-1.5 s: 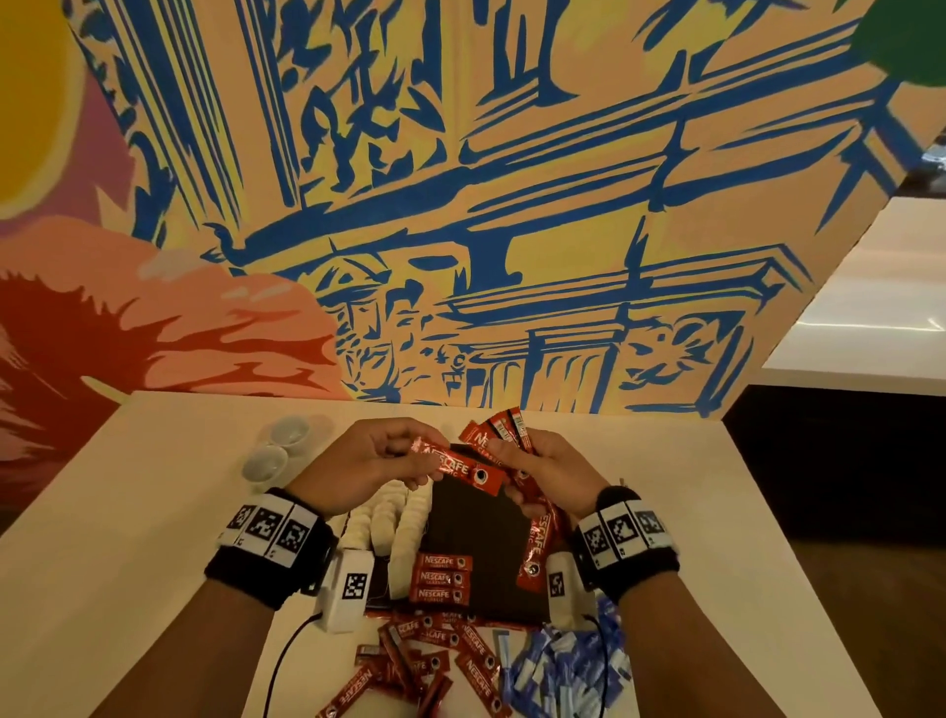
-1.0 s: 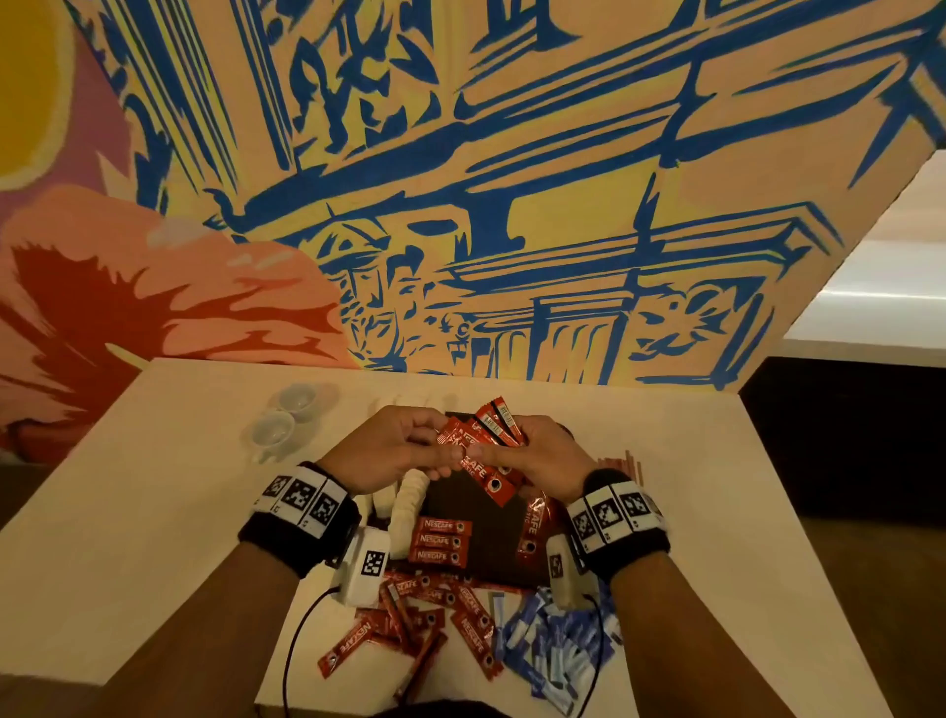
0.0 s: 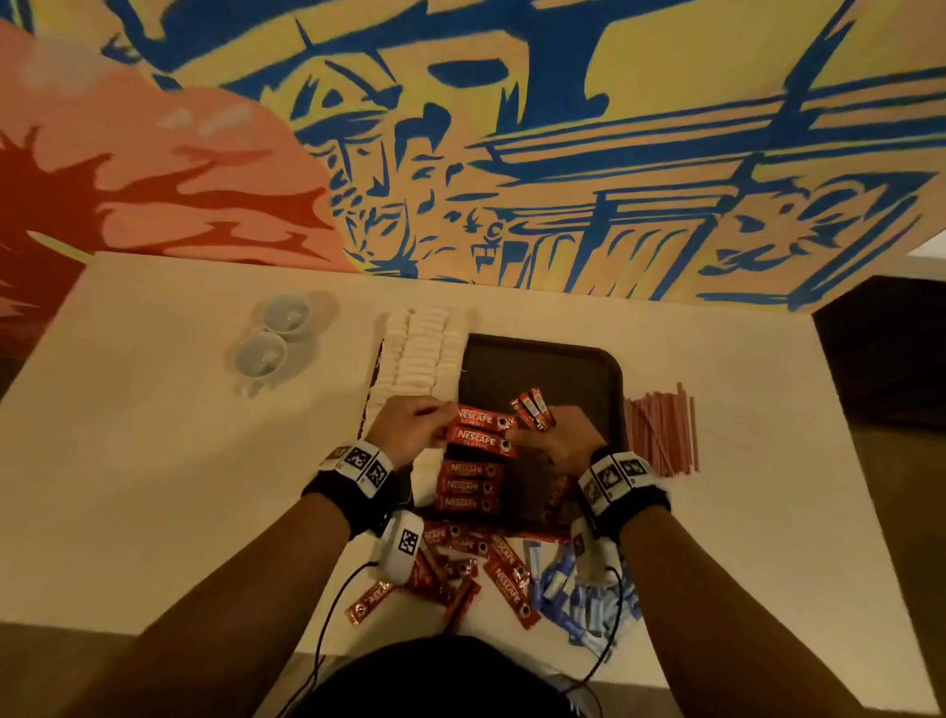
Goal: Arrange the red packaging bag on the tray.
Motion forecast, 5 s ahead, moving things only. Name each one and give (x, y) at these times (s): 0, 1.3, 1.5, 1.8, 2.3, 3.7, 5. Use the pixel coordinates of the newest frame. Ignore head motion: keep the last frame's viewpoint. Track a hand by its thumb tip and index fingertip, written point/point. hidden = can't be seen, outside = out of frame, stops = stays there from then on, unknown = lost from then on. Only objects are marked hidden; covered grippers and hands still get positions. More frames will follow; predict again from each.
red Nescafe sachet: (482, 419) (490, 420) (492, 434) (488, 439) (486, 438) (479, 440) (479, 440)
red Nescafe sachet: hidden hidden hidden hidden hidden (607, 462) (469, 452)
red Nescafe sachet: hidden hidden hidden hidden hidden (618, 484) (456, 432)
bunch of red Nescafe sachets: (534, 412) (537, 402) (532, 410) (522, 413) (517, 417) (654, 434) (537, 425)
left hand: (454, 406)/(457, 411) (464, 411)/(464, 403) (468, 441)/(475, 439) (466, 453)/(473, 455) (467, 448)/(474, 448) (559, 457)/(592, 443) (444, 428)/(444, 426)
right hand: (507, 433)/(520, 438) (517, 421)/(518, 422) (516, 430)/(519, 431) (505, 430)/(524, 428) (497, 439)/(520, 426) (619, 383)/(591, 425) (498, 422)/(502, 426)

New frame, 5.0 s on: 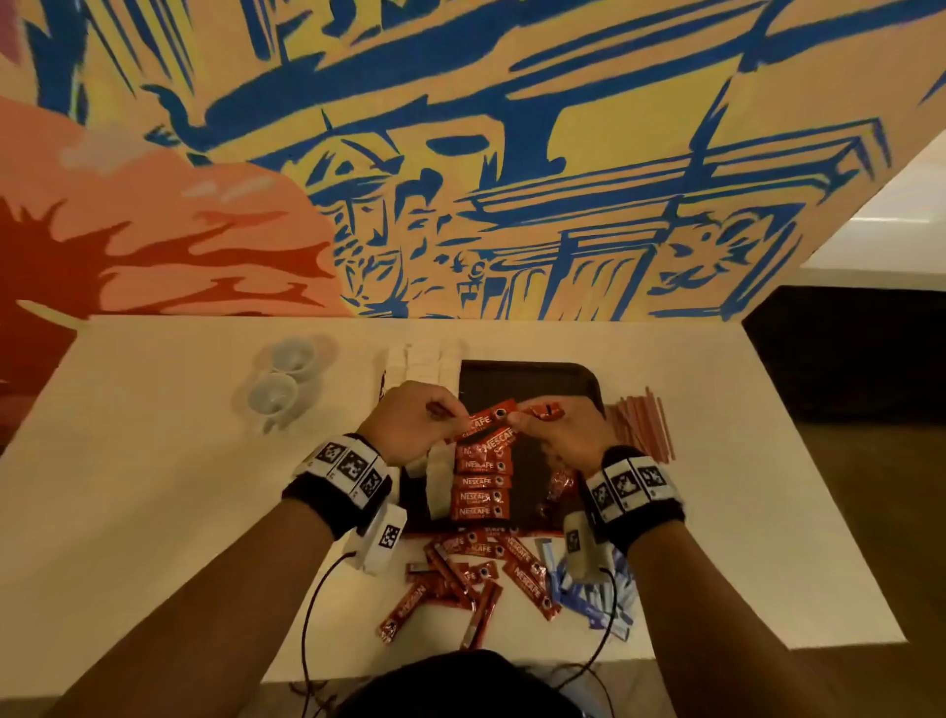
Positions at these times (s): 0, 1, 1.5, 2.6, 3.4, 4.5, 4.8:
red Nescafe sachet: (485, 419) (489, 394) (491, 417) (491, 427) stops
red Nescafe sachet: hidden hidden hidden (466, 393) (485, 423) (497, 400) (491, 402)
bunch of red Nescafe sachets: (545, 413) hidden hidden (582, 427) (554, 420) hidden hidden
left hand: (467, 425)/(467, 424) (473, 397)/(478, 395) (475, 408)/(483, 412) (472, 419)/(473, 406) (443, 413)/(448, 408) (491, 437)/(493, 424) (490, 439)/(493, 424)
right hand: (513, 414)/(516, 419) (502, 436)/(499, 429) (499, 433)/(497, 427) (597, 350)/(585, 349) (517, 415)/(513, 413) (509, 408)/(510, 403) (506, 414)/(507, 405)

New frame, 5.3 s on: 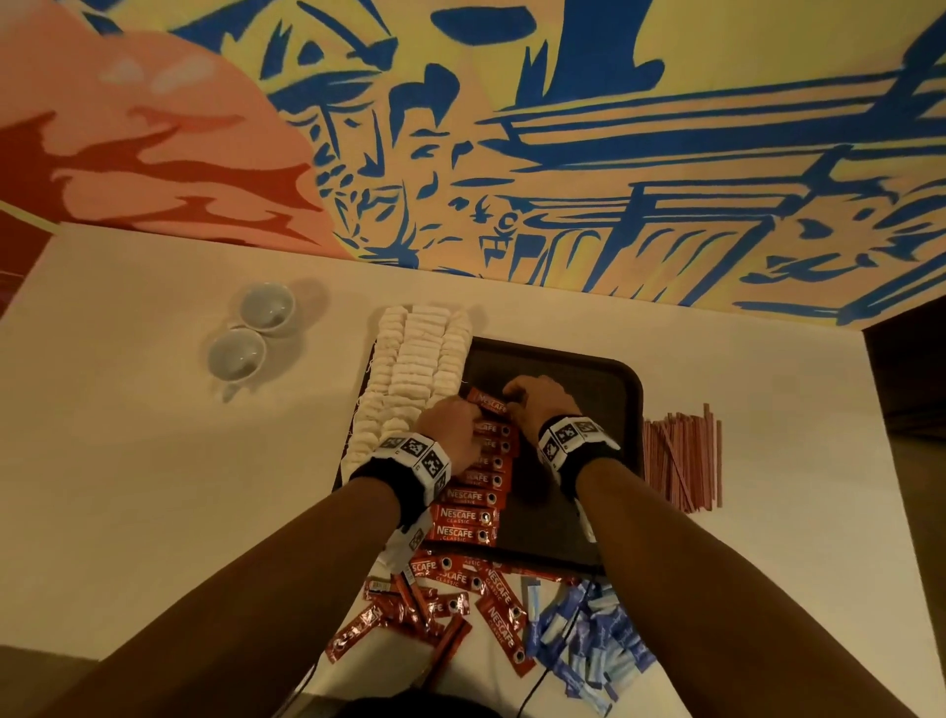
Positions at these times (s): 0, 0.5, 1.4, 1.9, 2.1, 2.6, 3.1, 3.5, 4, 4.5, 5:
red Nescafe sachet: hidden hidden (503, 443) (449, 432) (462, 417) (493, 425) (517, 488) (501, 485) (529, 475) (504, 366) (509, 396)
red Nescafe sachet: hidden hidden hidden hidden hidden hidden hidden (735, 508) (657, 483) (601, 374) (593, 414)
bunch of red Nescafe sachets: hidden hidden (504, 434) (475, 445) (497, 439) (548, 438) (618, 534) hidden hidden hidden hidden
left hand: (479, 435)/(481, 415) (488, 465)/(483, 457) (483, 476)/(483, 454) (445, 512)/(442, 511) (453, 506)/(446, 514) (500, 511)/(497, 515) (546, 546)/(509, 491) (458, 484)/(470, 454) (494, 491)/(506, 477) (504, 380)/(503, 357) (486, 390)/(487, 382)
right hand: (505, 405)/(504, 390) (500, 409)/(489, 403) (500, 422)/(484, 362) (450, 447)/(428, 407) (491, 435)/(437, 429) (523, 451)/(526, 404) (578, 505)/(541, 526) (694, 500)/(624, 490) (599, 472)/(585, 504) (612, 370)/(580, 380) (601, 431)/(601, 414)

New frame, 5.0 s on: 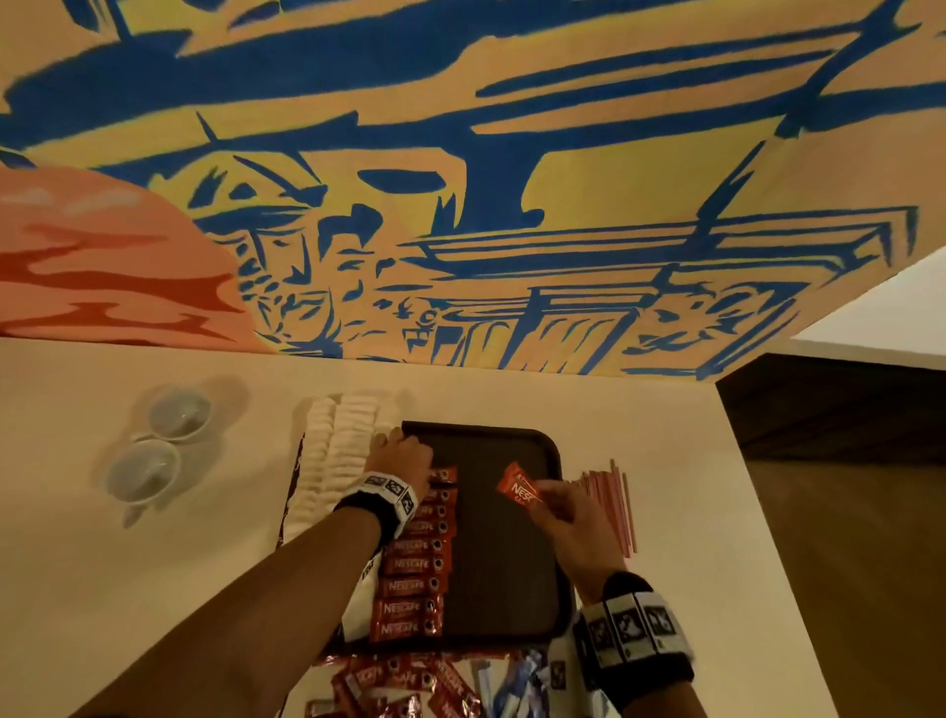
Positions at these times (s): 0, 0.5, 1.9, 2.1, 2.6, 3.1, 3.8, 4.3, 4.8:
red Nescafe sachet: (520, 489) (512, 486) (477, 547) (464, 523) (438, 444) (441, 456) hidden hidden hidden
red Nescafe sachet: hidden hidden hidden hidden (530, 517) (521, 529) (515, 513) (482, 502) (461, 469)
left hand: (419, 474)/(419, 464) (429, 468)/(437, 447) (452, 539)/(450, 497) (476, 533)/(478, 483) (434, 455)/(430, 438) (419, 452)/(424, 440) (465, 448)/(470, 432) (474, 500)/(487, 479) (458, 479)/(461, 460)
right hand: (529, 504)/(528, 488) (523, 500)/(520, 475) (507, 518)/(489, 532) (491, 500)/(478, 516) (546, 512)/(531, 499) (535, 514)/(522, 509) (529, 517)/(527, 491) (506, 503)/(504, 491) (493, 514)/(502, 500)

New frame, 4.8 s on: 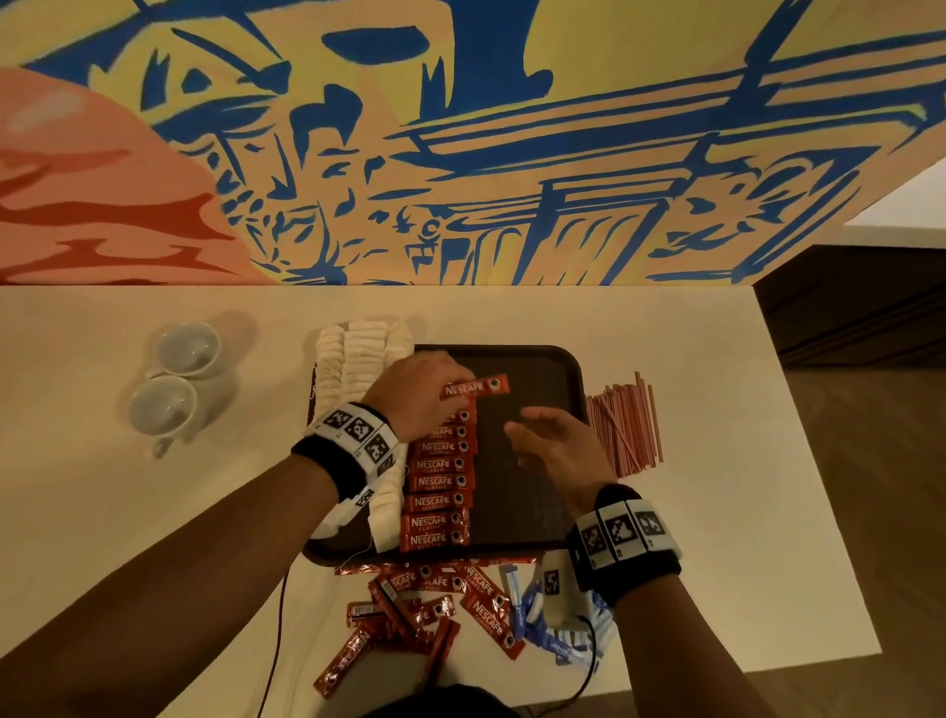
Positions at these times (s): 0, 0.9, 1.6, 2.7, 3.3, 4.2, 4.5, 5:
red Nescafe sachet: (476, 386) (459, 371) (445, 371) stops
bunch of red Nescafe sachets: (399, 611) (399, 611) (399, 611) (376, 623) (395, 624) (414, 595) (422, 600) (400, 606)
bunch of red Nescafe sachets: (489, 608) (489, 608) (480, 601) (460, 618) (461, 600) (487, 602) (474, 604) (462, 592)
left hand: (473, 396)/(476, 377) (431, 367)/(441, 361) (402, 500)/(407, 485) (347, 667)/(335, 644) (460, 647)/(447, 633) (456, 610)/(452, 563) (424, 613)/(423, 571) (448, 685)/(428, 638)
right hand: (511, 428)/(520, 415) (486, 578)/(491, 565) (469, 598)/(485, 577) (469, 645)/(478, 591) (448, 587)/(442, 593) (497, 612)/(486, 565) (484, 609)/(466, 571) (474, 592)/(472, 567)

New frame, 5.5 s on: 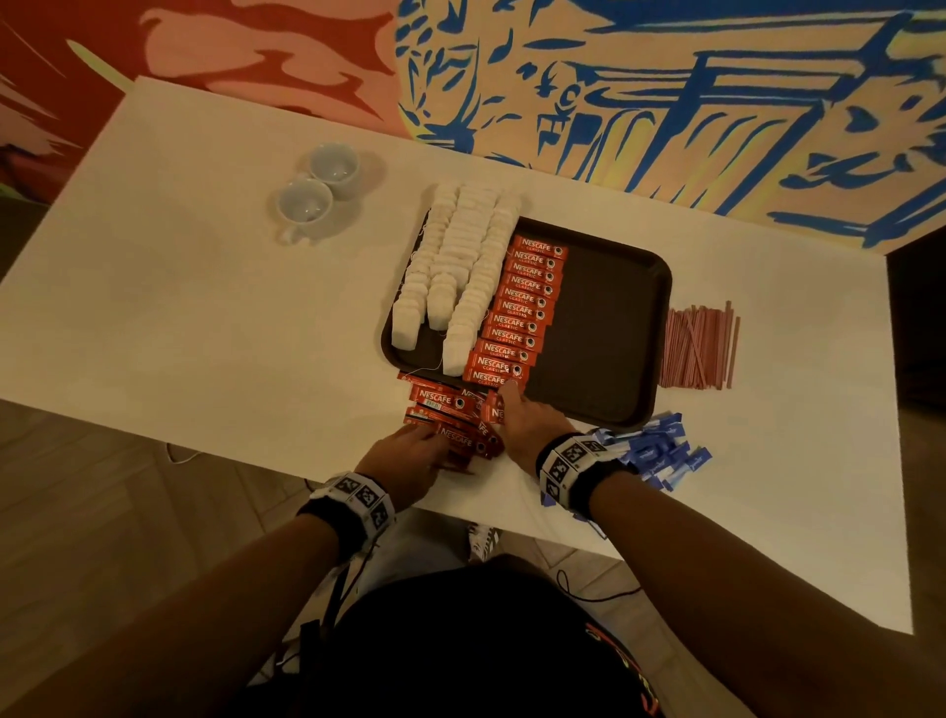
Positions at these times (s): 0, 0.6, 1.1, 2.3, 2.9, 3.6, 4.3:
bunch of red Nescafe sachets: (448, 426) (442, 414) (433, 407) (421, 410) (442, 365) (586, 49) (648, 13)
bunch of red Nescafe sachets: (494, 410) (484, 419) (483, 420) (475, 412) (489, 381) (683, 81) outside
left hand: (442, 462)/(448, 445) (429, 457)/(439, 429) (421, 460)/(436, 436) (410, 415)/(410, 414) (445, 390)/(442, 380) (571, 115)/(591, 108) (669, 63)/(703, 6)
right hand: (486, 421)/(496, 394) (480, 431)/(496, 412) (487, 438)/(502, 414) (480, 429)/(496, 403) (492, 407)/(500, 385) (658, 40)/(637, 131) outside

